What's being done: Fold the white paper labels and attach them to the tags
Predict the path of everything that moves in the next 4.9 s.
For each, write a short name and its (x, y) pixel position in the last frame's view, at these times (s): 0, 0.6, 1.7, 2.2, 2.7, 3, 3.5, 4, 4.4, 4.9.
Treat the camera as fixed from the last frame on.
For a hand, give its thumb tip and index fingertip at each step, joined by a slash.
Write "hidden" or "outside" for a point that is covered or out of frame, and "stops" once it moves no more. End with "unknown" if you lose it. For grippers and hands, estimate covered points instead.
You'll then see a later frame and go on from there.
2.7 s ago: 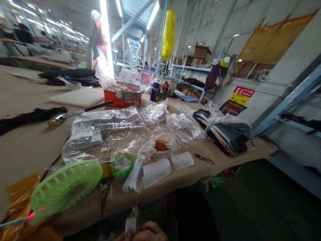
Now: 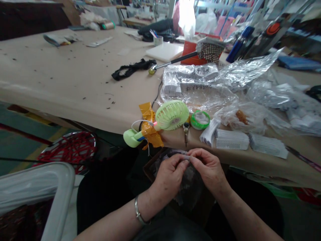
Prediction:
white paper label set: hidden hidden hidden (213, 140) (207, 162) (206, 165) (211, 169) (211, 173) (210, 175) (207, 173)
left hand: (189, 162)/(193, 164) (184, 150)/(187, 154) (179, 157)/(181, 152) (199, 160)/(201, 165) (213, 157)/(215, 160) (212, 160)/(213, 162) (225, 162)/(224, 165) (218, 164)/(219, 169) (217, 166)/(219, 170) (218, 169)/(218, 168)
right hand: (191, 158)/(191, 161) (189, 151)/(188, 154) (214, 151)/(214, 145) (216, 154)/(213, 152) (222, 157)/(222, 147) (228, 154)/(222, 149) (214, 175)/(208, 176) (251, 159)/(261, 146) (264, 161)/(261, 159) (210, 183)/(205, 183)

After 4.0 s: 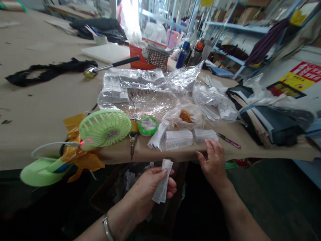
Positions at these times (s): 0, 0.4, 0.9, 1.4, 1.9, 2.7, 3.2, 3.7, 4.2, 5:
white paper label set: (163, 181) (163, 183) (156, 185) (155, 184) (158, 198) (151, 195) (141, 197) (132, 189) (131, 169) (133, 166)
left hand: (169, 169)/(172, 173) (169, 172)/(172, 174) (166, 177)/(166, 175) (163, 173)/(164, 176) (167, 183)/(169, 193) (160, 181)/(161, 191) (150, 181)/(152, 190) (137, 181)/(141, 191) (128, 169)/(135, 171) (128, 167)/(134, 173)
right hand: (196, 154)/(201, 141) (205, 153)/(203, 152) (161, 193)/(155, 196) (159, 196)/(152, 200) (168, 191)/(157, 175) (161, 180)/(156, 168) (152, 179)/(148, 168) (138, 174)/(142, 177) (136, 166)/(137, 170) (136, 168)/(135, 169)

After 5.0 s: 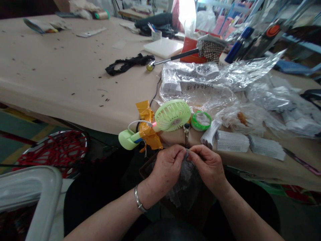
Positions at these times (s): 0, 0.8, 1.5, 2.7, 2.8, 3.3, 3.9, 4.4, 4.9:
white paper label set: (187, 153) (178, 156) hidden hidden hidden hidden hidden hidden hidden
white paper label set: hidden hidden (213, 153) (205, 172) (206, 173) (213, 177) (215, 178) (212, 181) (214, 182)
left hand: (184, 153)/(187, 160) (178, 166)/(182, 165) (212, 158)/(217, 164) (212, 163)/(214, 165) (213, 163)/(214, 165) (226, 168)/(225, 170) (229, 172)/(226, 171) (218, 170)/(220, 173) (223, 171)/(225, 174)
right hand: (190, 156)/(189, 157) (218, 143)/(218, 142) (219, 167)/(215, 167) (227, 159)/(225, 148) (229, 158)/(225, 151) (218, 182)/(214, 185) (219, 187)/(213, 188) (253, 163)/(259, 151) (235, 182)/(233, 181)

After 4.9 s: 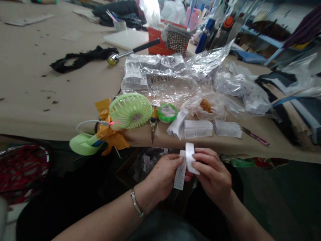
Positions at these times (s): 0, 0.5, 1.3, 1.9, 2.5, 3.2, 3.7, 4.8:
white paper label set: (180, 170) (172, 168) (174, 180) (169, 178) (162, 173) (152, 151) (152, 147) (154, 151)
left hand: (188, 158)/(190, 161) (180, 158)/(179, 159) (183, 165)/(186, 173) (179, 165)/(180, 171) (168, 160)/(172, 168) (151, 153)/(156, 154) (150, 149)/(155, 151) (151, 158)/(155, 155)
right hand: (198, 166)/(195, 165) (177, 175)/(171, 177) (182, 170)/(175, 157) (176, 168)/(171, 154) (171, 158)/(170, 157) (155, 151)/(155, 153) (156, 147)/(155, 150) (181, 144)/(179, 135)

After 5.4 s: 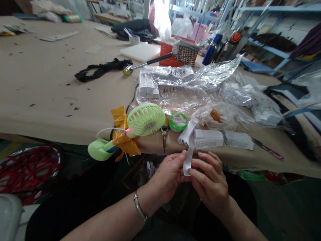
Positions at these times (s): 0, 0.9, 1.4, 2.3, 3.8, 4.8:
white paper label set: (189, 159) (187, 174) (188, 178) (189, 187) (171, 206) (166, 198)
left hand: (190, 154)/(194, 160) (196, 163)/(200, 166) (199, 170)/(198, 171) (196, 176)/(200, 178) (181, 190)/(184, 205) (177, 183)/(178, 191)
right hand: (194, 174)/(189, 174) (203, 170)/(197, 170) (192, 186)/(187, 188) (238, 163)/(235, 161) (182, 197)/(171, 184) (175, 184)/(169, 171)

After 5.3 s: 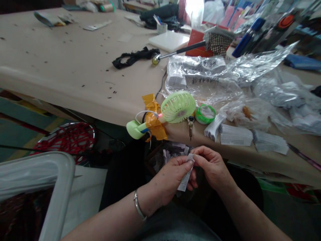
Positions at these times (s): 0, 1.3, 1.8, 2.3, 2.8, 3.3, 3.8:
white paper label set: (186, 173) (190, 142) (185, 148) (188, 147) hidden hidden hidden
white paper label set: hidden hidden hidden (216, 132) (211, 152) (207, 159) (216, 165)
left hand: (197, 162)/(198, 172) (188, 141)/(189, 148) (186, 150)/(189, 151) (192, 155)/(195, 156) (218, 146)/(219, 150) (213, 152)/(215, 155) (227, 154)/(228, 159)
right hand: (193, 156)/(194, 159) (194, 142)/(192, 145) (204, 152)/(203, 150) (218, 144)/(215, 140) (219, 166)/(214, 163) (233, 149)/(228, 144) (221, 167)/(216, 169)

